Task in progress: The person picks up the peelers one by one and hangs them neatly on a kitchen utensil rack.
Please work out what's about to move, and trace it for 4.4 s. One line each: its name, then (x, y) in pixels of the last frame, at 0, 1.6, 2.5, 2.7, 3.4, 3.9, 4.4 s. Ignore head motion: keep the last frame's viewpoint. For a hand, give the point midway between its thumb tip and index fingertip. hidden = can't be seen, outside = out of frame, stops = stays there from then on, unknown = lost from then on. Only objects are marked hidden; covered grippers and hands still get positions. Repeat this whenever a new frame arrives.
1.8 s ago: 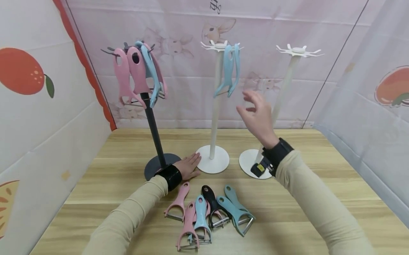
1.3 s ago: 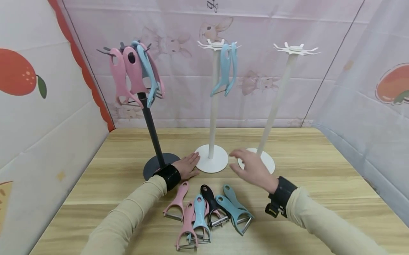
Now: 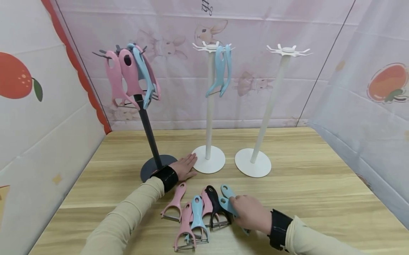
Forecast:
teal blue peeler: (229, 208) (207, 179) stops
teal green peeler: (228, 193) (228, 193) (228, 193) (228, 193) (244, 204) (244, 203) (236, 163)
right hand: (232, 211) (216, 109) (227, 137) (232, 153) (239, 200) (241, 201) (235, 167)

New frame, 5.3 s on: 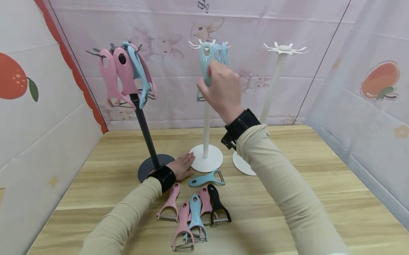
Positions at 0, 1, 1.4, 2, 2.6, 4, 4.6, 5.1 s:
teal blue peeler: (206, 179) (206, 179) (206, 179) (204, 179) (209, 167) (233, 60) (225, 68) (225, 68)
right hand: (204, 79) (207, 127) (204, 159) (209, 178) (212, 169) (232, 64) (231, 73) (216, 130)

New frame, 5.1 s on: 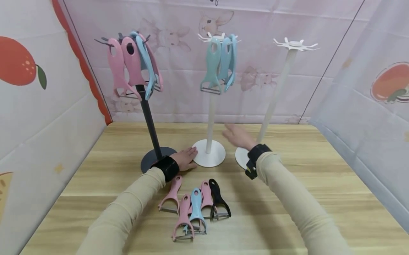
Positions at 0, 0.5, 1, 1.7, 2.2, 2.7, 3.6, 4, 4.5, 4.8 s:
pink peeler: (172, 194) (172, 194) (171, 198) (184, 150) (189, 78) (201, 58) (201, 63) stops
left hand: (194, 158) (188, 159) (180, 184) (184, 142) (186, 71) (200, 49) (193, 104) (198, 129) (196, 144) (195, 155)
right hand: (220, 126) (208, 154) (208, 157) (207, 159) unknown

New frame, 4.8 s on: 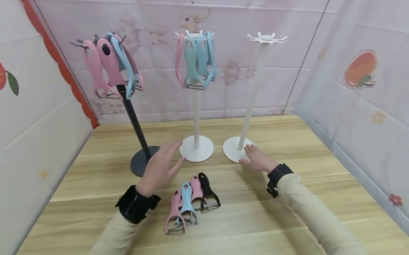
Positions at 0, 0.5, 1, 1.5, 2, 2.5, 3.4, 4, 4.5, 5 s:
pink peeler: (174, 212) (174, 212) (179, 211) (170, 202) (196, 143) (234, 74) (255, 63) stops
light blue peeler: (187, 203) (187, 203) (187, 203) (187, 203) (187, 203) (187, 203) (187, 203) (187, 203) (185, 202) (186, 194)
left hand: (180, 150) (176, 180) (181, 197) (170, 200) (193, 136) (230, 68) (231, 86) (195, 174) (187, 192) (187, 190)

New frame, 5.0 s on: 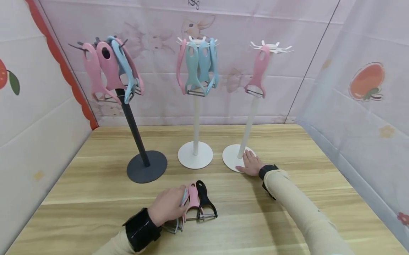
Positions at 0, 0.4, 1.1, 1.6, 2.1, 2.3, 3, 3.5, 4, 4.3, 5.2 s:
light blue peeler: (183, 203) (183, 206) (206, 153) (229, 106) (240, 67) (245, 64) (249, 68) stops
pink peeler: (173, 211) (173, 211) (173, 211) (173, 211) (173, 211) (173, 211) (173, 211) (173, 211) (173, 211) (173, 209) (172, 198)
left hand: (184, 198) (184, 198) (207, 148) (231, 97) (238, 57) (243, 54) (247, 68) (227, 125) (199, 173) (182, 197) (174, 195)

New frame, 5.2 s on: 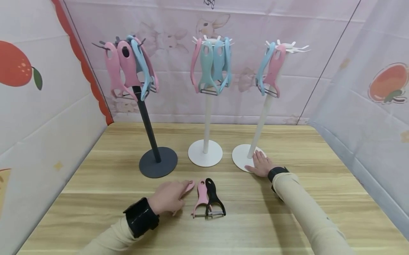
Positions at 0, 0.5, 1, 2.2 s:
pink peeler: (185, 193) (210, 160) (237, 94) hidden
left hand: (184, 191) (210, 159) (233, 98) unknown

